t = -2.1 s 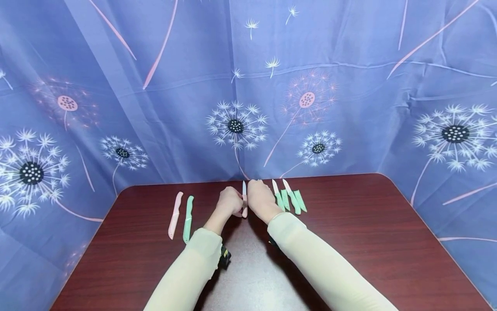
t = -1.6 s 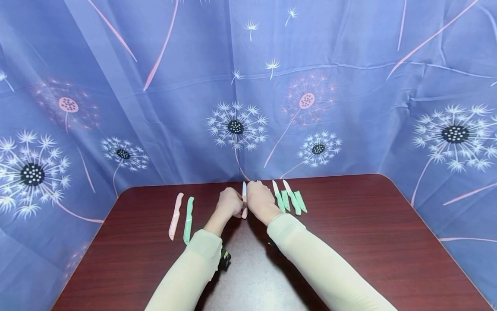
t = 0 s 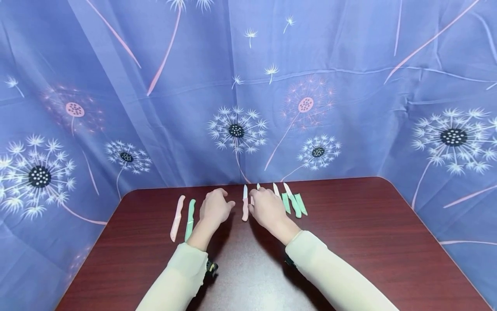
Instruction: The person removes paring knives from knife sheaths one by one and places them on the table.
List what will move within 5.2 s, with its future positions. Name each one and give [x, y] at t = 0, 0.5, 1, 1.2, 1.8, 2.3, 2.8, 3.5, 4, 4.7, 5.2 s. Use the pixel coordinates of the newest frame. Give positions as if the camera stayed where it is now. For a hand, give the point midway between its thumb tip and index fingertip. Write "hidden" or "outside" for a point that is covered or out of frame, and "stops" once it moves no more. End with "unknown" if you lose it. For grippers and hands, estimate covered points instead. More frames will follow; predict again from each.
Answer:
green paring knife: [191, 213] hidden hidden hidden [192, 213] [193, 215] [196, 215] [201, 212] [205, 212] [211, 207] [221, 203]
green knife sheath: [189, 232] [189, 232] [189, 232] [189, 232] [188, 236] [187, 237] [194, 235] [204, 229] [208, 228] [218, 225] [231, 224]
left hand: [233, 198] [219, 197] [207, 198] [202, 198] [196, 200] [196, 207] [197, 208] [204, 206] [208, 204] [213, 198] [222, 195]
right hand: [253, 201] [247, 207] [239, 211] [236, 213] [227, 217] [223, 220] [219, 224] [208, 229] [210, 227] [219, 223] [232, 222]

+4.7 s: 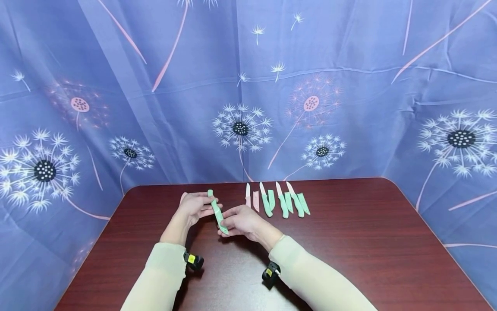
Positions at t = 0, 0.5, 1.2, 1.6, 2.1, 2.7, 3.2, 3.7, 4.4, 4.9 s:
green paring knife: [214, 205] [224, 201] [239, 200] [245, 200] [247, 202] [249, 205] [252, 205] [255, 204] [258, 203] [260, 203]
green knife sheath: [221, 223] [235, 222] [255, 220] [265, 219] [269, 214] [272, 210] [273, 207] [272, 205] [270, 202] [269, 202]
left hand: [215, 196] [225, 193] [238, 192] [243, 194] [249, 198] [254, 203] stops
right hand: [222, 221] [235, 220] [255, 218] [264, 217] [271, 215] [276, 211] [278, 208] [277, 204] stops

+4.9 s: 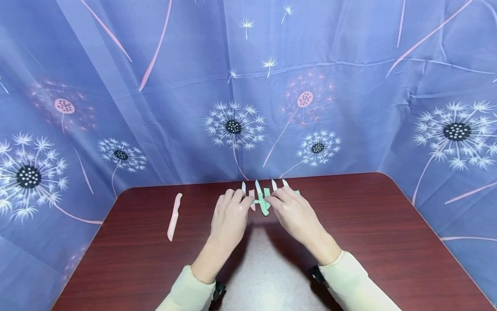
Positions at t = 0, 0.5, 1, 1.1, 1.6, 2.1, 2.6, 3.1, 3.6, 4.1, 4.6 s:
green knife sheath: [264, 201] [263, 201] [263, 201] [263, 201] [265, 200] [267, 199] [268, 198] [269, 198] [270, 197] [272, 196] [274, 194]
left hand: [252, 201] [252, 201] [251, 201] [251, 201] [250, 201] [248, 201] [247, 200] [246, 200] [245, 198] [243, 198] [241, 196]
right hand: [271, 202] [272, 202] [272, 202] [272, 202] [274, 201] [278, 201] [278, 199] [279, 198] [279, 198] [281, 197] [284, 196]

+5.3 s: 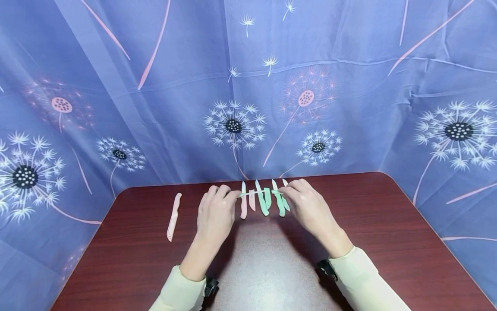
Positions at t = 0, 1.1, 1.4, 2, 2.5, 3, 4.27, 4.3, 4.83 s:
green paring knife: [244, 194] [231, 191] [228, 190] [223, 192] [223, 195] [223, 197] stops
green knife sheath: [277, 192] [273, 191] [268, 191] [260, 193] [251, 193] [242, 194] [234, 197] stops
left hand: [238, 194] [230, 194] [229, 194] [226, 194] [227, 197] [226, 199] stops
right hand: [283, 193] [275, 191] [270, 189] [260, 189] [251, 191] [243, 192] [238, 196] stops

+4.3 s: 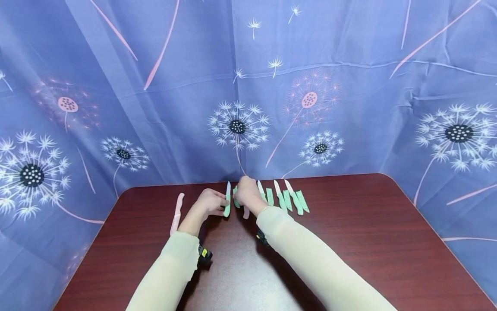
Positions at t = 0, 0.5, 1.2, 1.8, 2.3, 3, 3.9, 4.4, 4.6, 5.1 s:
left hand: [231, 202] [231, 202] [231, 203] [230, 202] [228, 200] [222, 194] [200, 196] [187, 197] [184, 197] [184, 202]
right hand: [241, 196] [241, 198] [238, 193] [240, 193] [239, 194] [237, 196] [235, 208] [228, 216] [225, 218] [219, 220]

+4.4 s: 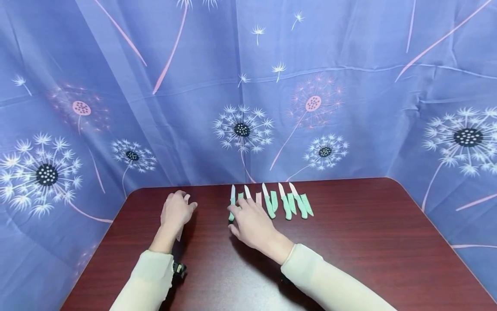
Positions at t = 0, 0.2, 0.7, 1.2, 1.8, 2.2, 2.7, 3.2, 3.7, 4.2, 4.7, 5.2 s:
pink paring knife: hidden [183, 214] [186, 210] [187, 211] [189, 210] [190, 211] [192, 210] [201, 205] [215, 204] [237, 205] [249, 206] [250, 207]
pink knife sheath: [179, 235] [179, 233] [180, 231] [184, 230] [192, 226] [195, 227] [198, 226] [208, 224] [226, 225] [253, 227] [273, 224] [276, 215]
left hand: [192, 198] [189, 198] [189, 203] [190, 200] [190, 206] [192, 206] [197, 205] [203, 198] [217, 197] [240, 200] [252, 204] [257, 204]
right hand: [232, 217] [229, 219] [223, 221] [213, 222] [200, 225] [197, 225] [199, 226] [209, 222] [227, 222] [253, 225] [273, 223] [280, 217]

